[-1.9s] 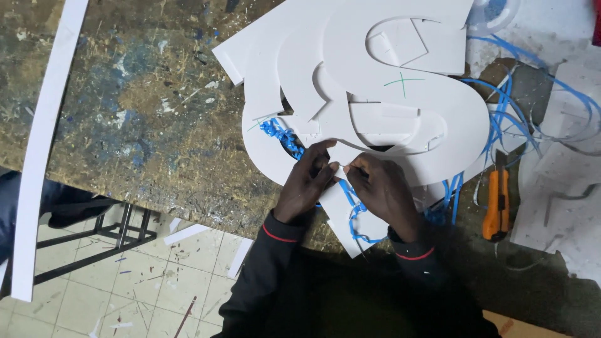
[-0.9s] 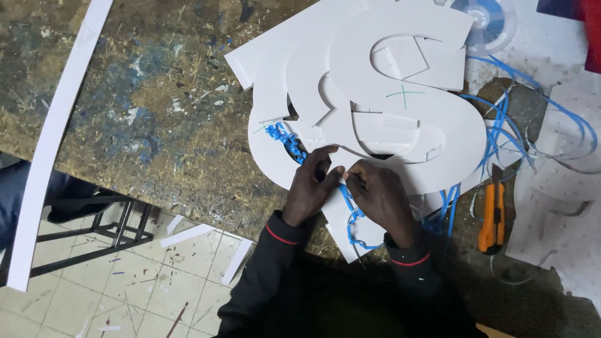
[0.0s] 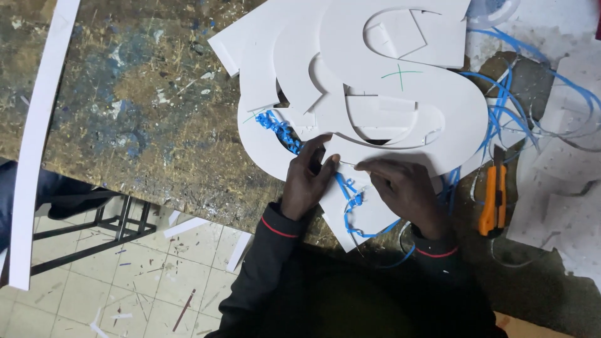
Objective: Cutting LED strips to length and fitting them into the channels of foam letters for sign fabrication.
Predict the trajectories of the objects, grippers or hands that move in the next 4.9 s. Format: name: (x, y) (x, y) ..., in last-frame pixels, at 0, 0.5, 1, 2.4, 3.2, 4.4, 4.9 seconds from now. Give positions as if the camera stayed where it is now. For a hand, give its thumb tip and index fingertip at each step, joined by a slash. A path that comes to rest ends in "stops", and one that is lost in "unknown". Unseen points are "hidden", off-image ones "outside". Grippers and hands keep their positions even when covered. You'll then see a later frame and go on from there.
white foam letter S: (400, 76) (399, 75) (409, 81) (405, 83) (408, 82) (405, 83) (407, 65)
LED strip with blue backing: (349, 164) (351, 166) (353, 163) (345, 162) (352, 161) (361, 167) (347, 139)
left hand: (337, 158)/(331, 139) (345, 157)/(332, 135) (339, 151)/(330, 127) (333, 174)/(344, 157) (339, 169)/(345, 155) (346, 179)/(355, 163) (319, 140)/(332, 128)
right hand: (369, 172)/(353, 165) (369, 170)/(352, 166) (365, 173)/(356, 161) (356, 172)/(345, 163) (372, 173)/(357, 162) (368, 176)/(364, 168) (362, 156)/(350, 146)

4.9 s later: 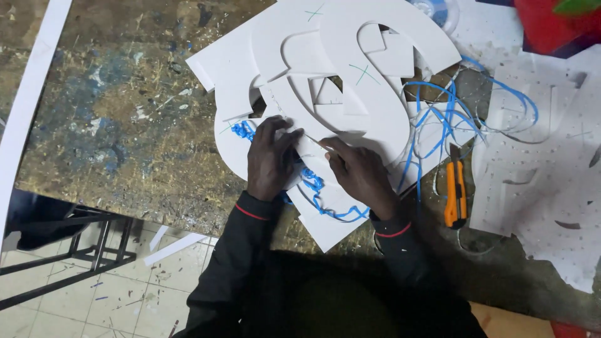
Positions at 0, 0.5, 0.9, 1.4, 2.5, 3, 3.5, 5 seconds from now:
LED strip with blue backing: (316, 142) (313, 144) (318, 146) (322, 144) (358, 136) (387, 143) (328, 156) (318, 148)
left hand: (291, 144)/(303, 133) (298, 142)/(308, 131) (308, 162)/(317, 141) (310, 146)/(311, 134) (296, 143)/(325, 122) (292, 146)/(317, 131) (283, 141)/(294, 121) (303, 158)/(312, 140)
right hand: (331, 156)/(320, 147) (333, 158)/(321, 148) (334, 162)/(322, 149) (334, 154)/(328, 148) (418, 172)/(411, 149) (512, 166)/(515, 163) (337, 157)/(336, 146) (326, 155)/(320, 155)

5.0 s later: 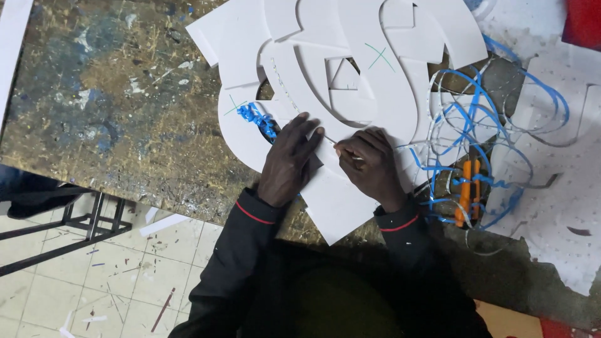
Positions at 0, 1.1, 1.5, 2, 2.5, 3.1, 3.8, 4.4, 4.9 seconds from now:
white foam letter S: (379, 56) (384, 57) (384, 57) (381, 56) (362, 61) (361, 60) (360, 62) (366, 62) (370, 62)
LED strip with blue backing: (332, 141) (337, 143) (337, 144) (340, 147) (332, 150) (329, 149) (331, 153) (346, 153) (372, 151)
left hand: (314, 149)/(326, 130) (317, 158)/(328, 136) (314, 154)/(328, 135) (323, 164)/(338, 141) (286, 142)/(291, 120) (304, 155)/(300, 131) (309, 156)/(302, 139) (318, 152)/(303, 131) (315, 152)/(305, 134)
right hand: (340, 149)/(334, 149) (346, 151)/(342, 145) (349, 151)/(349, 155) (353, 162)/(347, 160) (356, 157)/(345, 154) (359, 156)/(344, 152) (360, 160)/(345, 156) (378, 167)/(374, 160) (511, 160)/(520, 160)

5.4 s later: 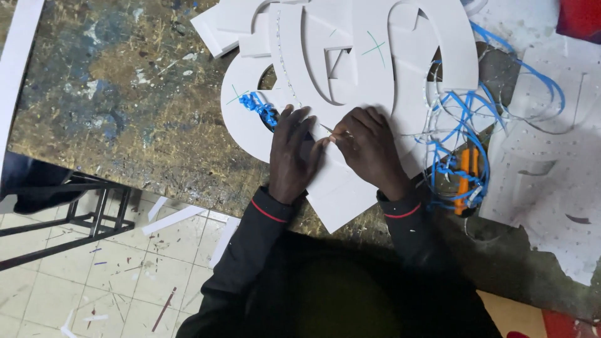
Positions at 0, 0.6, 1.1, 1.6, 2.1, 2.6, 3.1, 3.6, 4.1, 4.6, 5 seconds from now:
white foam letter S: (376, 48) (376, 45) (375, 46) (376, 46) (376, 44) (377, 43) (377, 43) (378, 45) (377, 53) (400, 100) (398, 94)
LED strip with blue backing: (329, 130) (329, 130) (330, 131) (333, 132) (340, 134) (345, 133) (348, 134) (352, 136) (365, 142) (333, 150) (331, 147)
left hand: (328, 139)/(314, 118) (327, 137)/(317, 120) (322, 142)/(318, 120) (319, 150)/(322, 123) (331, 156)/(326, 125) (339, 160)/(333, 127) (341, 163)/(338, 129) (350, 160)/(348, 134) (360, 165)/(368, 119) (320, 157)/(332, 135) (320, 153)/(325, 141)
right hand: (333, 135)/(335, 134) (337, 136)/(336, 138) (339, 138)/(341, 141) (346, 141)/(339, 140) (347, 143)/(345, 133) (357, 134)/(354, 132) (360, 138)/(356, 133) (357, 141)/(356, 134) (370, 143)/(368, 140) (342, 154)/(341, 149) (339, 159)/(339, 154)

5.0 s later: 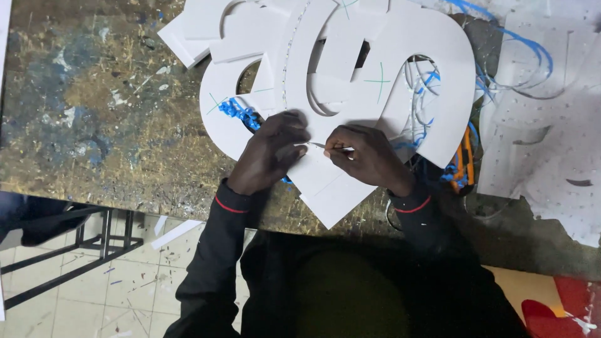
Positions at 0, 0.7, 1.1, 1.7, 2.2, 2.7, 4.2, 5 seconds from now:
LED strip with blue backing: (317, 145) (322, 144) (326, 147) (334, 148) (342, 144) (346, 144) (356, 135) (364, 130)
left hand: (307, 152)/(310, 139) (310, 144)/(308, 135) (320, 146)/(308, 135) (330, 148)/(312, 136) (334, 147)/(325, 118) (344, 148)/(326, 118) (351, 143)/(337, 114) (371, 147)/(353, 94)
right hand: (327, 155)/(327, 150) (335, 149)/(331, 148) (336, 153)/(329, 144) (340, 150)/(337, 146) (351, 141)/(354, 139) (352, 138)/(354, 138) (361, 124)/(365, 124) (362, 124)/(364, 118)

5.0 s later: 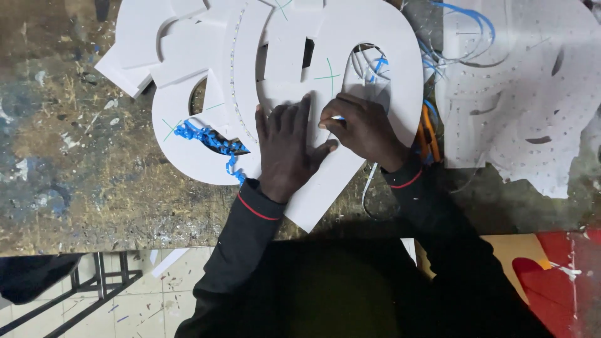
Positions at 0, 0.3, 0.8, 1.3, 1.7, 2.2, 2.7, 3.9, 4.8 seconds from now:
white foam letter S: (330, 77) (324, 78) (317, 67) (304, 63) (330, 119) (321, 111) (310, 110) (315, 110) (325, 109)
LED strip with blue backing: (325, 130) (324, 141) (314, 152) (332, 151) (347, 116) (295, 132) (282, 130) (288, 129) (308, 121)
left hand: (335, 145)/(307, 96) (312, 143)/(290, 98) (301, 139)/(279, 93) (288, 133)/(264, 89) (282, 159)/(293, 106) (279, 142)/(267, 119) (267, 144)/(268, 130) (282, 149)/(280, 131) (290, 155)/(289, 128)
right hand: (322, 124)/(322, 117) (336, 150)/(330, 126) (323, 187)/(319, 149) (388, 173)/(383, 162) (471, 48)/(467, 52) (302, 138)/(299, 121) (293, 130)/(293, 132) (299, 130)/(297, 127) (326, 116)/(327, 116)

